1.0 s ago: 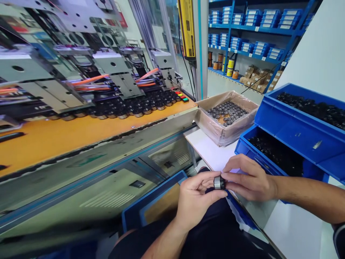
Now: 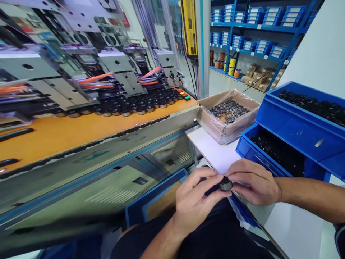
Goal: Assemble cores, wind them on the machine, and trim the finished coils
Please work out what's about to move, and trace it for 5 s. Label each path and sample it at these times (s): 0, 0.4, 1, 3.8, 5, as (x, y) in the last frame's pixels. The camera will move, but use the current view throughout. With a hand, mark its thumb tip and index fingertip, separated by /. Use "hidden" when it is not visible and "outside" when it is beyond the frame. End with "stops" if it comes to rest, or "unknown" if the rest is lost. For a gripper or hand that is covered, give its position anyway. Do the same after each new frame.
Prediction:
metal stator core: (226, 186) (226, 182) (223, 175) hidden hidden
black plastic end cap: (225, 180) (226, 177) (222, 170) hidden hidden
left hand: (228, 191)/(225, 178) (227, 192)/(225, 171) (221, 184)/(222, 167) (231, 121)/(228, 118) (221, 186)/(217, 171)
right hand: (232, 187)/(227, 182) (230, 183)/(226, 179) (230, 178)/(225, 172) (257, 148)/(260, 151) (236, 175)/(232, 176)

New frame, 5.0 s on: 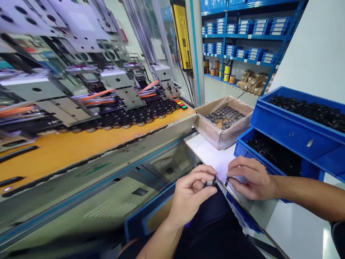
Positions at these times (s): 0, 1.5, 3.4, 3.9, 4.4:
metal stator core: (211, 181) (219, 182) (199, 188) (181, 191) (185, 185)
left hand: (217, 190)/(212, 177) (228, 191)/(222, 174) (201, 198)/(207, 179) (176, 210)/(195, 174) (201, 191)/(193, 176)

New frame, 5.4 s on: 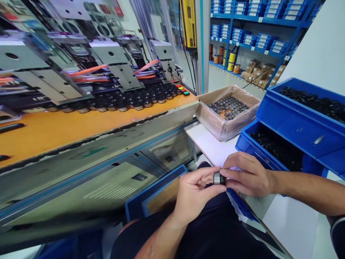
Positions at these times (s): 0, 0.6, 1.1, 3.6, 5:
metal stator core: (217, 178) (222, 179) (224, 183) hidden hidden
left hand: (226, 189)/(221, 168) (232, 187)/(223, 171) (226, 187)/(226, 178) unknown
right hand: (227, 184)/(221, 176) (228, 187)/(222, 176) (232, 184)/(225, 181) outside unknown

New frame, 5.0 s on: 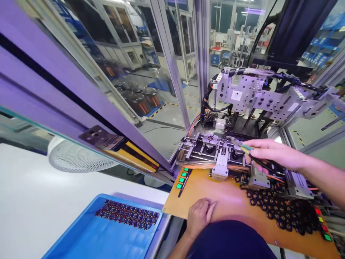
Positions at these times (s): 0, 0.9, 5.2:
black-handled cutting pliers: (252, 153) (222, 137) outside
right hand: (248, 152)/(243, 157) (207, 138)/(215, 139) (323, 161)/(328, 162)

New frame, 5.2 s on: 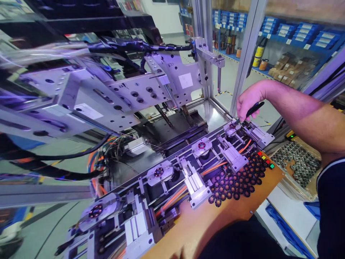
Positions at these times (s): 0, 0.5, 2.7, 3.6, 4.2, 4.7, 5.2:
black-handled cutting pliers: (252, 112) (243, 200) (201, 228) stops
copper-wound stator coil: (96, 212) (96, 212) (79, 218) outside outside stops
copper-wound stator coil: (158, 173) (158, 173) (157, 171) (174, 248) stops
copper-wound stator coil: (233, 127) (233, 127) (233, 127) (233, 127) (235, 126) (233, 130) (217, 169)
right hand: (239, 123)/(243, 120) (251, 211)/(228, 199) (160, 177)/(160, 176) (192, 246)/(188, 246) (236, 129)/(232, 124) (230, 135)/(231, 134) unknown

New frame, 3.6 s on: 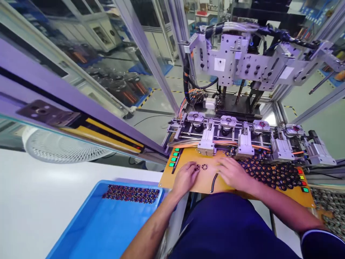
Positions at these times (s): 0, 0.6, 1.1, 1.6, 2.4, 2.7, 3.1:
copper-wound stator coil: (261, 124) (261, 124) (259, 128) (267, 123) (194, 177) (198, 176) (198, 176)
copper-wound stator coil: (295, 129) (298, 129) (293, 132) (262, 146) (203, 173) stops
black capped stator core: hidden hidden hidden hidden hidden (245, 169) (231, 180)
left hand: (198, 170)/(199, 170) (260, 125)/(263, 120) (256, 131)/(255, 128) (265, 129)/(263, 127) (195, 180)/(196, 178) (198, 186)/(195, 178) (224, 187)/(227, 177)
right hand: (221, 171)/(217, 171) (297, 132)/(295, 127) (285, 135)/(286, 135) unknown

